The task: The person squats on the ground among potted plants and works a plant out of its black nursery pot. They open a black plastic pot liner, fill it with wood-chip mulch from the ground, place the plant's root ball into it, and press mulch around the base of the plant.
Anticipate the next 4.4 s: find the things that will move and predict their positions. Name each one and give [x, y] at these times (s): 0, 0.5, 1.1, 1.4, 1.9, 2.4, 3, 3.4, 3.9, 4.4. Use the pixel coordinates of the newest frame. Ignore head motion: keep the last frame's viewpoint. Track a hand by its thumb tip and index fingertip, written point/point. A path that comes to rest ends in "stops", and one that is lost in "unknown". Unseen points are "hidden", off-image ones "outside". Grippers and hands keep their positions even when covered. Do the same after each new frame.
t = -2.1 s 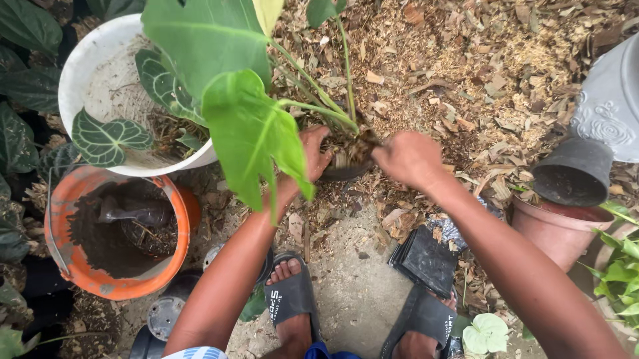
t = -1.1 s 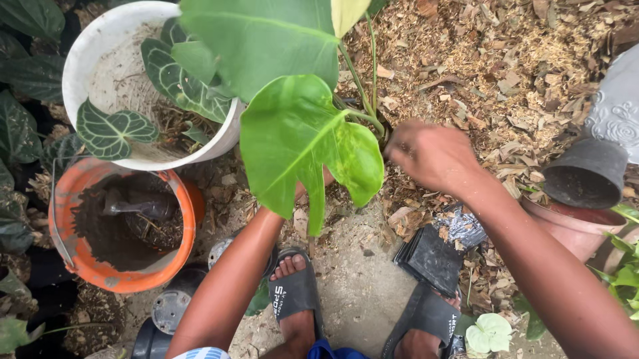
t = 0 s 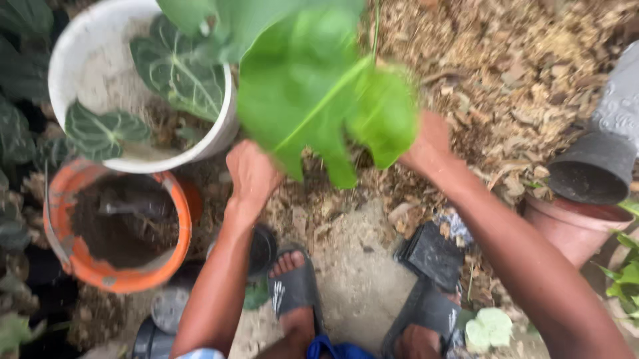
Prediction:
monstera plant with large split leaves: [319, 70] [326, 75] [354, 88] [403, 135] [291, 143] [289, 144] [272, 120] [283, 96] [278, 93] [300, 99]
black plastic pot liner: hidden hidden hidden [318, 140] [363, 133] [360, 138] [349, 138] [340, 122] [343, 117] [350, 138]
left hand: [291, 149]/[285, 134] [299, 182]/[300, 176] [285, 176]/[294, 169] [300, 179]/[314, 169] [291, 195]/[295, 177] [304, 177]/[310, 164] [356, 181]/[325, 138] [352, 151]/[335, 117] [356, 158]/[332, 127] [360, 167]/[336, 117]
right hand: [372, 131]/[390, 130] [325, 170]/[313, 155] [310, 158]/[314, 139] [307, 155]/[324, 157] [315, 187]/[312, 171] [383, 181]/[432, 126] [374, 139]/[358, 99] [375, 117]/[376, 100] [356, 87]/[359, 66] [348, 115]/[339, 92]

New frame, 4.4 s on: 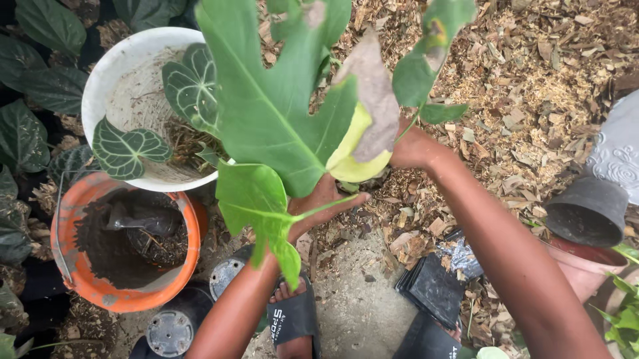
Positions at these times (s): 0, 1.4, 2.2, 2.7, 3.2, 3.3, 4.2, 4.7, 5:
monstera plant with large split leaves: [315, 130] [305, 123] [303, 116] [322, 122] [344, 120] [338, 122] [333, 124] [320, 107] [334, 118]
black plastic pot liner: [359, 170] [352, 155] [333, 146] [341, 151] [344, 141] [342, 142] [341, 150] [339, 147] [336, 155]
left hand: [368, 198]/[347, 149] [348, 193]/[341, 172] [290, 150]/[287, 147] [315, 206]/[316, 190] [313, 197]/[309, 196] [311, 198]/[305, 198] [324, 207]/[319, 192] [284, 179]/[287, 178] [284, 175]/[288, 166]
right hand: [359, 148]/[351, 125] [372, 157]/[363, 153] [379, 147]/[401, 162] [367, 200]/[353, 188] [340, 213]/[345, 202] [339, 208]/[342, 201] [365, 200]/[350, 197] [387, 137]/[394, 147] [379, 169]/[388, 176]

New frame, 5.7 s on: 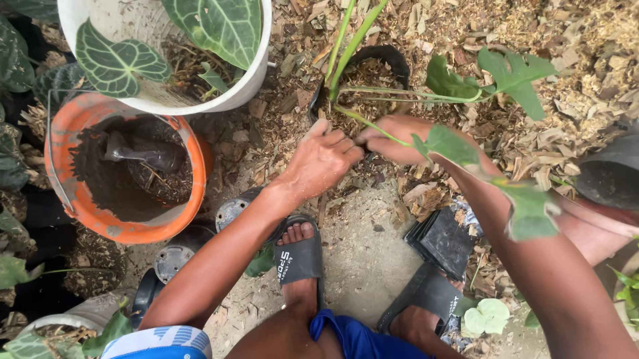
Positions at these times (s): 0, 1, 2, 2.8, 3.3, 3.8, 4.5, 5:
monstera plant with large split leaves: [374, 80] [382, 63] [410, 79] [427, 109] [372, 122] [294, 97] [352, 111] [323, 76]
black plastic pot liner: [361, 95] [362, 99] [366, 121] hidden hidden hidden hidden [356, 131]
left hand: [345, 159]/[350, 157] [319, 111]/[302, 118] [321, 139]/[326, 119] [334, 158]/[345, 135] [316, 180]/[326, 156] [347, 162]/[344, 136] [322, 165]/[320, 135] [330, 150]/[332, 121]
right hand: [369, 145]/[364, 148] [391, 112]/[399, 118] [377, 115]/[370, 87] [363, 112]/[360, 79] [432, 75]/[458, 44] [385, 128]/[419, 71] [356, 92]/[367, 57] [392, 57]/[400, 42]

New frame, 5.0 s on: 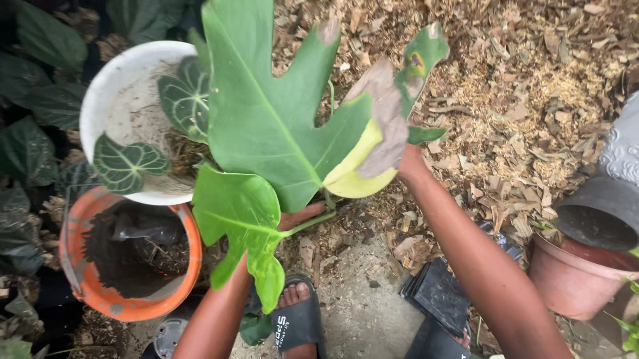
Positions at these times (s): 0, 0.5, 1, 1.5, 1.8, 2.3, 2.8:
monstera plant with large split leaves: [305, 150] [280, 150] [282, 146] [291, 136] [289, 127] [300, 144] [304, 139]
black plastic pot liner: [339, 194] [334, 169] [326, 188] [327, 184] [324, 174] [329, 181] [326, 185]
left hand: [317, 214]/[317, 187] [320, 204]/[313, 177] [319, 204]/[300, 162] [308, 209]/[301, 161] [294, 176]/[279, 143] [288, 189]/[275, 162] [298, 197]/[291, 175]
right hand: [364, 129]/[371, 114] [326, 138]/[323, 126] [320, 162]/[311, 142] [338, 178]/[329, 160] [340, 145]/[347, 115] [342, 145]/[348, 134] [340, 172]/[334, 137]

